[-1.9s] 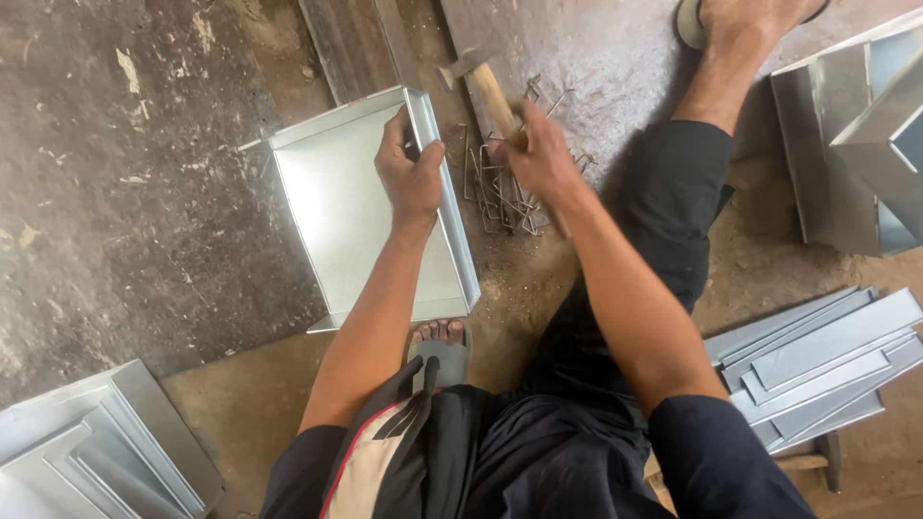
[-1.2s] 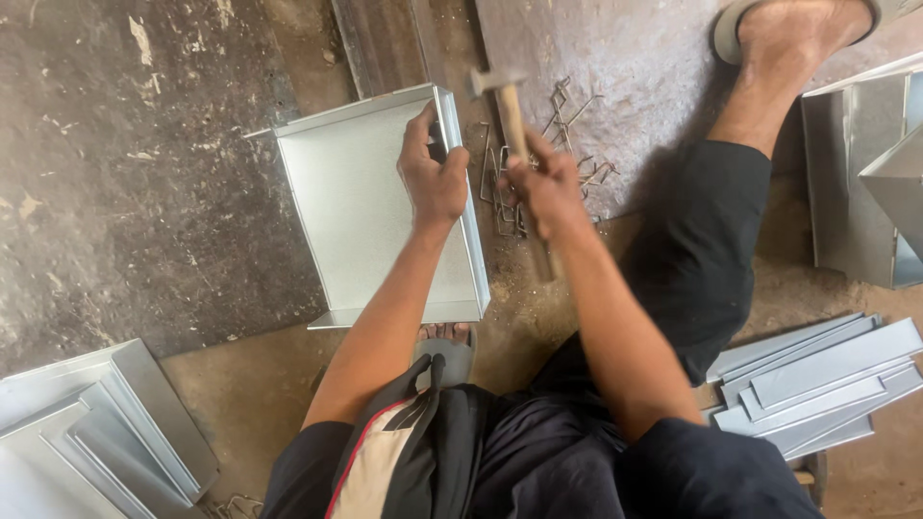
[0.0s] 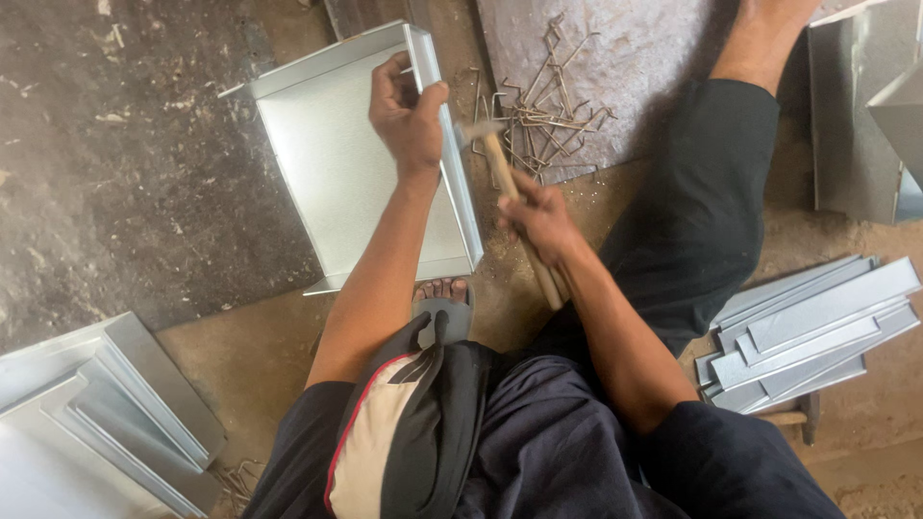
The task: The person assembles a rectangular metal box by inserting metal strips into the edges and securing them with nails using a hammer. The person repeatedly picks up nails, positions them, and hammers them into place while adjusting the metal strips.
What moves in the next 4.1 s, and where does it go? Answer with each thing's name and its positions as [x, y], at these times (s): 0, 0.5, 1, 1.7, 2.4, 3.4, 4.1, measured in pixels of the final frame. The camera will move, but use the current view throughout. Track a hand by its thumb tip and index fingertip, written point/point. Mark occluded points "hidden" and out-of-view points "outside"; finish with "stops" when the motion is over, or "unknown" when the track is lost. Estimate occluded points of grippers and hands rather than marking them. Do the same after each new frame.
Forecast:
square sheet-metal box: [363, 161] [364, 156] [369, 161] [372, 162] [375, 150] [372, 145] [368, 145]
wooden-handled hammer: [512, 199] [561, 267] [536, 262] [552, 268] [495, 170] [490, 150] [486, 137]
left hand: [437, 85]/[415, 57] [426, 65]/[403, 39] [487, 198]/[454, 135] [488, 208]/[453, 128] [486, 206]/[454, 127] [485, 206]/[454, 123] [479, 210]/[457, 124]
right hand: [506, 196]/[506, 166] [545, 259]/[549, 224] [523, 258]/[516, 227] [536, 268]/[535, 235] [474, 169]/[474, 162] [462, 143]/[468, 127] [460, 140]/[460, 123]

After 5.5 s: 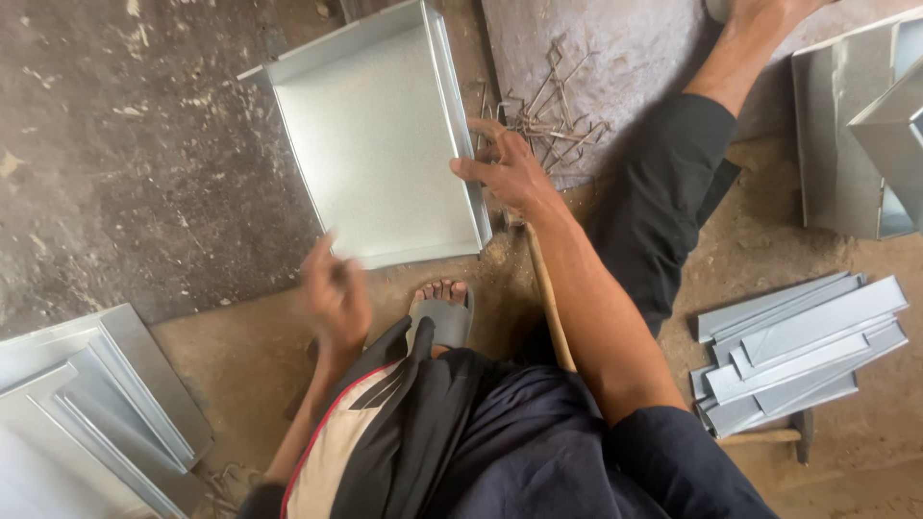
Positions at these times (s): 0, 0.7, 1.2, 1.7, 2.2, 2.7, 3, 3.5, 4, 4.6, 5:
square sheet-metal box: [378, 140] [376, 144] [378, 144] [377, 152] [378, 150] [377, 144] [390, 159] [392, 178] [393, 176] [394, 173] [392, 167]
wooden-handled hammer: [545, 285] [545, 285] [545, 285] [545, 285] [583, 243] [557, 251] [497, 95] [477, 68] [543, 126] [598, 144] [541, 274]
dark iron block with handle: hidden [332, 340] [417, 190] [417, 211] [416, 207] [420, 209] [433, 220] [380, 109] [386, 112] [390, 112] [339, 189]
left hand: [356, 260]/[327, 231] [326, 345]/[311, 338] [428, 203]/[400, 160] [460, 210]/[470, 144] [455, 202]/[459, 153] [455, 201]/[456, 154] [473, 244]/[457, 157] [430, 149]/[417, 81] [451, 108]/[422, 90] [451, 94]/[427, 102] [334, 172]/[345, 145]
right hand: [457, 168]/[469, 124] [451, 171]/[466, 124] [453, 167]/[465, 123] [503, 213]/[517, 190] [555, 256]/[557, 288] [541, 247]/[546, 281] [460, 117]/[468, 124] [441, 128]/[458, 108] [532, 140]/[514, 177] [578, 157]/[563, 190] [522, 284]/[533, 295]

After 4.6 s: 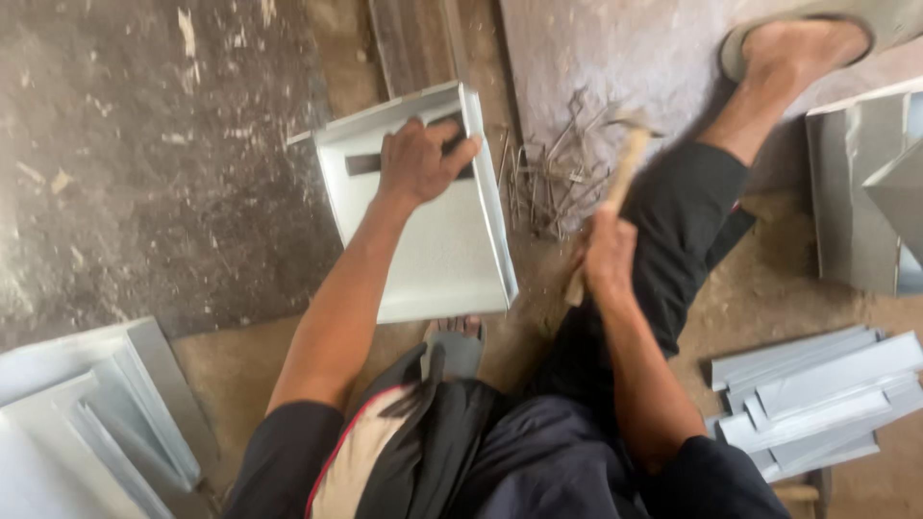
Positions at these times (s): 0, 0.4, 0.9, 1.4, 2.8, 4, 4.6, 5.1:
square sheet-metal box: [415, 209] [415, 204] [415, 204] [418, 200] [409, 176] stops
wooden-handled hammer: [614, 195] [553, 314] stops
dark iron block with handle: [418, 154] [371, 229] [339, 389] hidden [302, 425] stops
bent wire pin: hidden hidden hidden hidden [602, 123] [684, 172] [575, 259] [537, 263]
bent wire pin: hidden hidden hidden hidden [602, 126] [673, 173] [555, 276] [524, 279]
left hand: [476, 141]/[452, 146] [363, 209]/[374, 184] [325, 373]/[312, 362] [509, 177]/[509, 186] [291, 251]/[282, 238] [348, 231]/[349, 221] [547, 296]/[567, 244] [509, 292]/[513, 283]
right hand: [594, 203]/[578, 234] [534, 323]/[544, 334] [547, 295]/[574, 264] [568, 294]/[581, 273] [595, 120]/[598, 117] [699, 167]/[702, 174] [583, 270]/[592, 264] [541, 266]/[547, 268]

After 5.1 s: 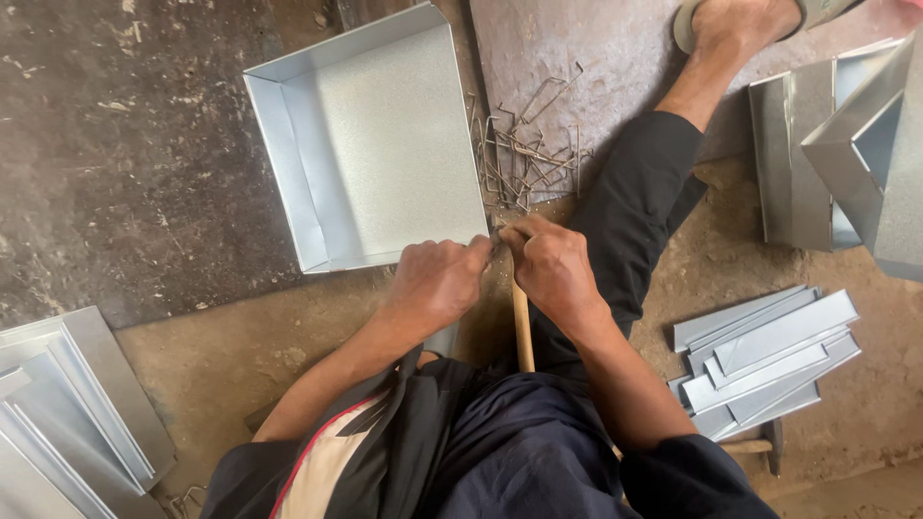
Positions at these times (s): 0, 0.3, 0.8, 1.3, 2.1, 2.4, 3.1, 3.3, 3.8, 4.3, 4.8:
square sheet-metal box: [368, 144] [368, 144] [368, 144] [368, 144] [368, 144] [368, 144] [368, 144] [372, 163] [376, 171] [376, 176] [380, 180]
bent wire pin: [502, 228] [517, 222] [511, 51] [436, 21] hidden hidden hidden hidden hidden hidden hidden
bent wire pin: [490, 245] [499, 236] [441, 120] [444, 117] [429, 116] [423, 116] [559, 248] [534, 251] [519, 249] [512, 250] [484, 252]
left hand: [476, 259]/[479, 251] [492, 244]/[494, 234] [437, 134]/[440, 136] [441, 125]/[436, 130] [440, 128]/[433, 139] [433, 116]/[436, 117] [465, 270]/[469, 228] [442, 264]/[455, 246] [440, 260]/[455, 246] [438, 262]/[453, 247] [453, 266]/[434, 243]
right hand: [506, 231]/[512, 233] [530, 208]/[518, 220] [507, 57]/[495, 50] [444, 23]/[430, 17] [433, 61]/[434, 60] [502, 84]/[507, 63] [592, 241]/[575, 242] [566, 242]/[549, 247] [554, 238]/[536, 241] [544, 244]/[530, 245] [491, 251]/[485, 241]

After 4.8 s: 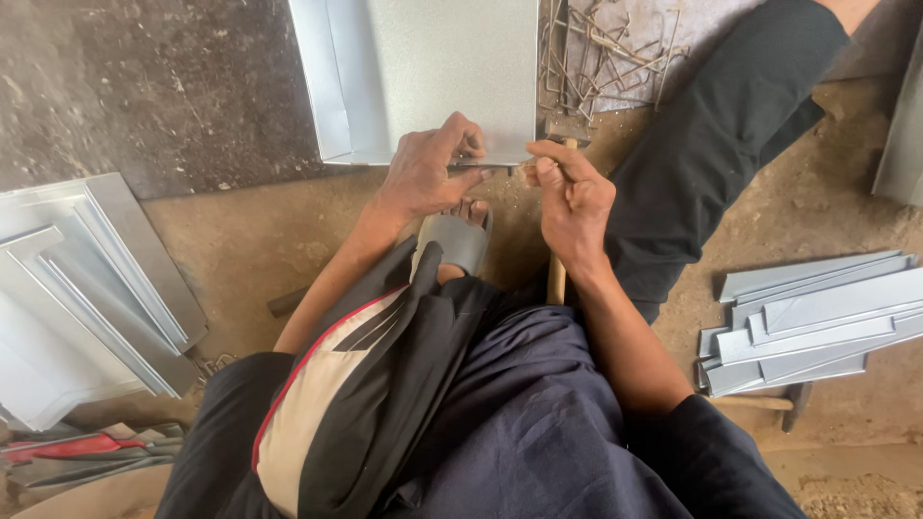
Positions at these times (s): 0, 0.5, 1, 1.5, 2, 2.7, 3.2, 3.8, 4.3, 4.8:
square sheet-metal box: [418, 55] [418, 56] [422, 57] [433, 34] [418, 16] [413, 1] [413, 1] [413, 1] [419, 18] [416, 14]
folded sheet-metal strip: [845, 300] [845, 300] [845, 300] [845, 300] [845, 300] outside [575, 85] outside outside outside
left hand: [493, 173]/[474, 142] [492, 170]/[472, 149] [492, 178]/[475, 152] [500, 176]/[493, 160] [459, 131]/[451, 116] [425, 79]/[411, 64] [650, 57]/[663, 108] [613, 14]/outside outside outside
right hand: [539, 159]/[535, 147] [543, 147]/[532, 142] [521, 169]/[516, 161] [610, 186]/[614, 179] [768, 277]/[794, 303] [893, 346]/[873, 357] [626, 226]/[595, 258] [583, 173]/[616, 67] [564, 135]/[602, 64] [554, 132]/[588, 55]

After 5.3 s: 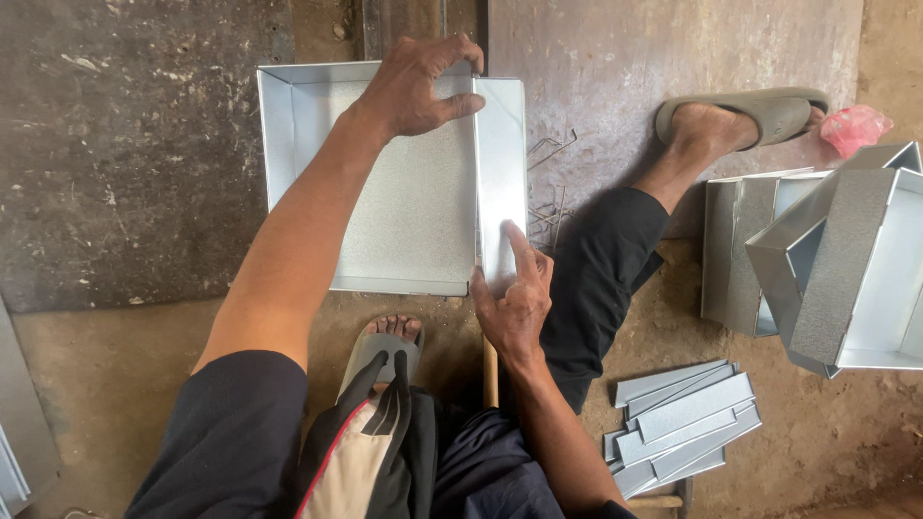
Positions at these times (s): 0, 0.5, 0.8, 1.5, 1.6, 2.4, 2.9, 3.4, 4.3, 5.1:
square sheet-metal box: [372, 179] [371, 177] [372, 177] [370, 174] [368, 172] [366, 204] stops
folded sheet-metal strip: [500, 180] [492, 178] [497, 166] [469, 176] [469, 173] [480, 230] [479, 235] [481, 238] [472, 235] [490, 232]
left hand: [483, 107]/[477, 67] [487, 107]/[477, 71] [480, 98]/[470, 46] [456, 209]/[422, 171] [473, 266]/[437, 202] [472, 266]/[440, 207] [474, 262]/[435, 202] [471, 266]/[437, 208] [469, 261]/[434, 198] [433, 269]/[480, 250]
right hand: [477, 275]/[505, 231] [480, 272]/[502, 224] [469, 259]/[484, 255] [475, 206]/[467, 192] [480, 212]/[485, 206] [461, 302]/[466, 293] [461, 304]/[465, 303] [462, 302]/[467, 298] [452, 301]/[462, 287] [457, 297]/[465, 282]

